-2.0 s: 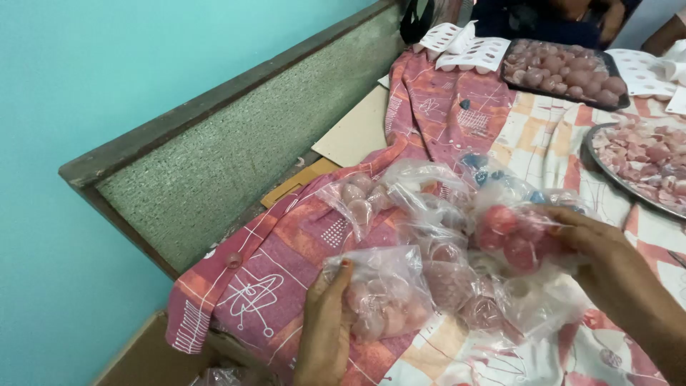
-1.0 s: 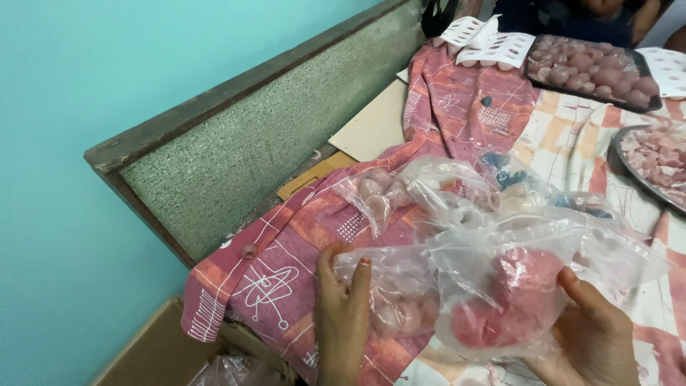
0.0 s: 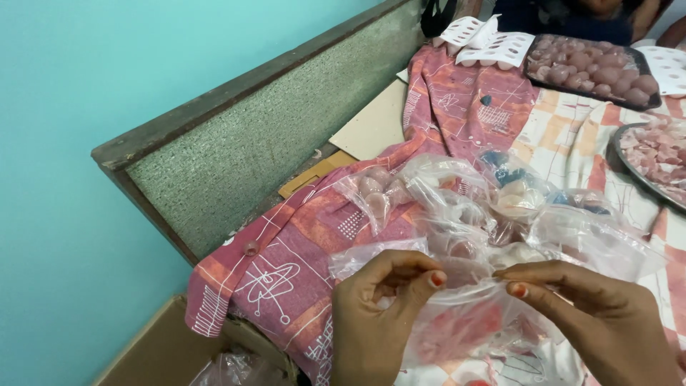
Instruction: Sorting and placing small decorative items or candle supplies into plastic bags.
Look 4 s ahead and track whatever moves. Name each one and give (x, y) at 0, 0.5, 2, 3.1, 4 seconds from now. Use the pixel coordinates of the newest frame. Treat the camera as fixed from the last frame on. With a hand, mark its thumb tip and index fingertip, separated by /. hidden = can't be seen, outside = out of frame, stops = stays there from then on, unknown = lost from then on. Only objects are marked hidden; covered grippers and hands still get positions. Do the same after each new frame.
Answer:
zip bag of pale pink pieces: (370, 257) (373, 258) (382, 265) (396, 266) (397, 266)
zip bag of red pieces with one white piece: (463, 320) (476, 321) (480, 330) (457, 329) (457, 342)
left hand: (441, 276)/(435, 270) (459, 300)/(450, 287) (477, 317)/(476, 297) (430, 300)/(415, 288) (446, 309)/(434, 305)
right hand: (523, 293)/(517, 281) (514, 309)/(513, 281) (498, 315)/(491, 295) (510, 311)/(506, 289) (467, 319)/(468, 302)

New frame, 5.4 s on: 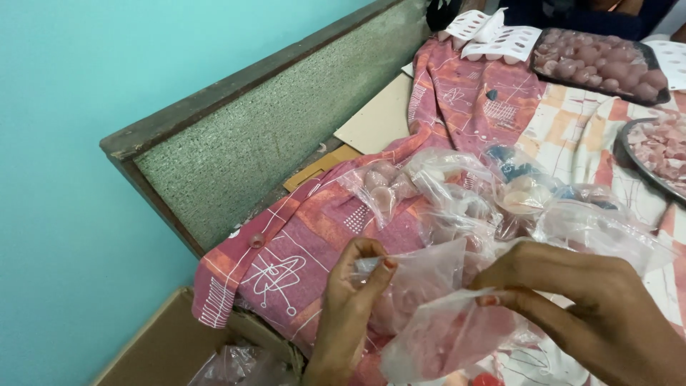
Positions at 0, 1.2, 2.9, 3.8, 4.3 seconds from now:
zip bag of pale pink pieces: (413, 281) (353, 211) (377, 247) (280, 275) outside
zip bag of red pieces with one white piece: (450, 338) (403, 250) (414, 281) (209, 352) outside
large zip bag of small mauve pieces: (600, 234) (600, 234) hidden (378, 291) (73, 321)
left hand: (392, 264)/(385, 256) (348, 221)/(370, 209) (403, 292)/(401, 265) (324, 309)/(348, 277) outside
right hand: (499, 304)/(487, 289) (442, 245)/(441, 209) unknown

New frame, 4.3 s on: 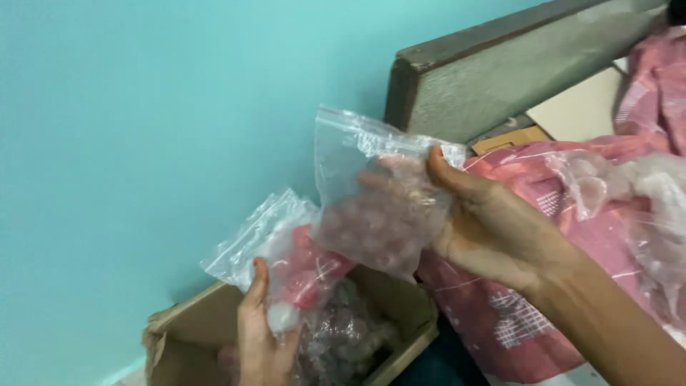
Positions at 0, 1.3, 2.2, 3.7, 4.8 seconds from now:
zip bag of pale pink pieces: (241, 257) hidden (268, 338) hidden hidden
zip bag of red pieces with one white piece: (292, 266) (305, 337) (337, 297) (307, 316) (307, 316)
large zip bag of small mauve pieces: (381, 204) (316, 283) hidden hidden hidden
small zip bag of dusty pink cups: (581, 180) (581, 180) (581, 180) (581, 180) (587, 217)
left hand: (287, 296)/(277, 262) (272, 326)/(286, 326) (245, 337)/(263, 329) (358, 258)/(349, 236) (600, 227)/(601, 201)
right hand: (430, 153)/(383, 161) (298, 322)/(298, 295) (339, 275)/(339, 272) (381, 221)/(361, 206) (669, 275)/(676, 243)

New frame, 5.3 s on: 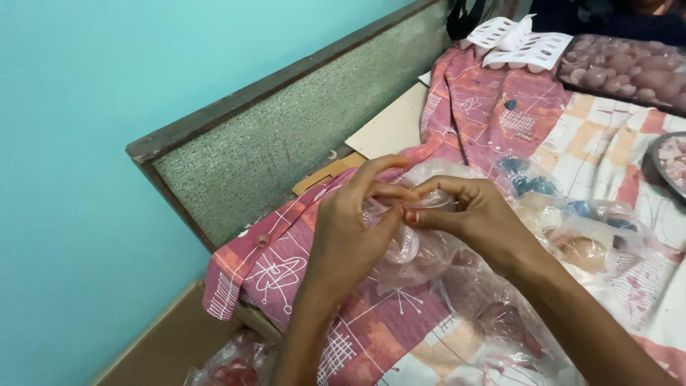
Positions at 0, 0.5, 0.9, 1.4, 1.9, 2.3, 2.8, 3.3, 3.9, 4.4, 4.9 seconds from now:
small zip bag of dusty pink cups: (405, 244) (391, 253) (393, 261) (385, 274) hidden hidden hidden (14, 378) outside outside outside
zip bag of white and cream cups: (445, 175) (445, 175) (445, 175) (441, 176) (415, 292) (418, 305) (368, 283) (158, 330) outside outside outside
zip bag of large dark pink pieces: (472, 284) (472, 284) (472, 284) (472, 284) (472, 284) (472, 284) (460, 261) (313, 255) outside hidden hidden
left hand: (405, 208)/(400, 159) (372, 224)/(393, 228) (369, 225)/(383, 243) (367, 246)/(381, 264) (350, 246)/(373, 245) (373, 254)/(382, 261) (319, 248)/(343, 248) (62, 342)/(110, 315) outside outside outside
right hand: (414, 222)/(403, 205) (417, 230)/(413, 228) (423, 210)/(426, 201) (458, 171)/(454, 163) (397, 236)/(401, 231) (433, 217)/(442, 212) (460, 237)/(459, 242) (334, 190)/(325, 197) (193, 354)/(197, 366) outside outside

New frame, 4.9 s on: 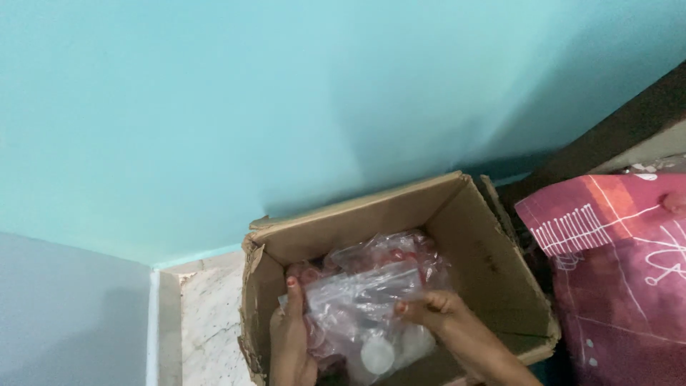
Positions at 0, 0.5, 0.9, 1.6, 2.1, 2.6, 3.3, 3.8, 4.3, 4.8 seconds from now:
small zip bag of dusty pink cups: (319, 327) (291, 332) (314, 322) (330, 295) (353, 336) (353, 336) hidden hidden hidden hidden
zip bag of white and cream cups: (373, 322) (348, 339) (344, 368) (344, 368) (344, 368) hidden hidden hidden hidden hidden
left hand: (293, 282)/(318, 288) (253, 298)/(281, 307) (283, 285)/(307, 303) (315, 276)/(311, 275) (327, 265)/(312, 265) (517, 212)/(471, 160) outside outside outside outside
right hand: (405, 309)/(395, 314) (367, 315)/(366, 310) (335, 314)/(331, 309) (352, 282)/(356, 270) (365, 271)/(376, 253) (578, 255)/(493, 172) outside outside outside outside

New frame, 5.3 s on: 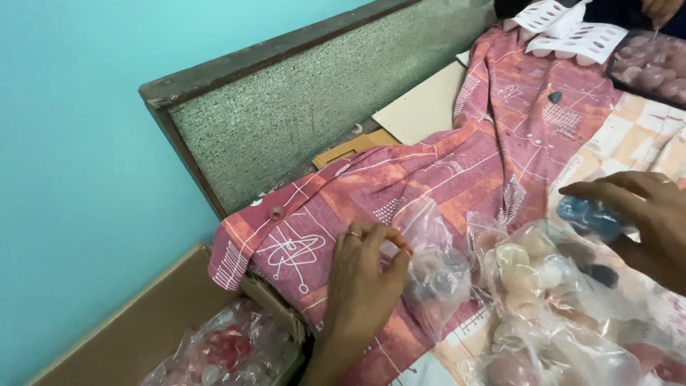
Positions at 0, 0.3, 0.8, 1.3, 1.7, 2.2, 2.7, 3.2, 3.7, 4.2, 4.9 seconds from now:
zip bag of blue pieces: (590, 217) (480, 305) (469, 325) (459, 297) (459, 310) (463, 324) (461, 320) (464, 320) (457, 295) (449, 265) (412, 271)
zip bag of grey pieces: (434, 270) (420, 264) (430, 248) (456, 235) (455, 236) (453, 239) (448, 241) (443, 236) (414, 227) (404, 216) (399, 217)
left hand: (407, 254)/(393, 239) (393, 259)/(370, 255) (406, 248)/(407, 232) (423, 269)/(431, 238) (443, 273)/(451, 240) (472, 302)/(431, 251) (454, 294)/(438, 284) (459, 297)/(437, 292) (452, 275)/(368, 202) (417, 241)/(369, 207) (371, 229)/(386, 238)
right hand: (589, 241)/(568, 194) (525, 315)/(485, 274) (503, 303)/(488, 256) (490, 260)/(489, 255) (480, 258)/(473, 240) (486, 288)/(489, 280) (505, 297)/(506, 289) (507, 296)/(511, 292) (482, 258)/(475, 259) (433, 220)/(431, 226) (506, 331)/(486, 254)

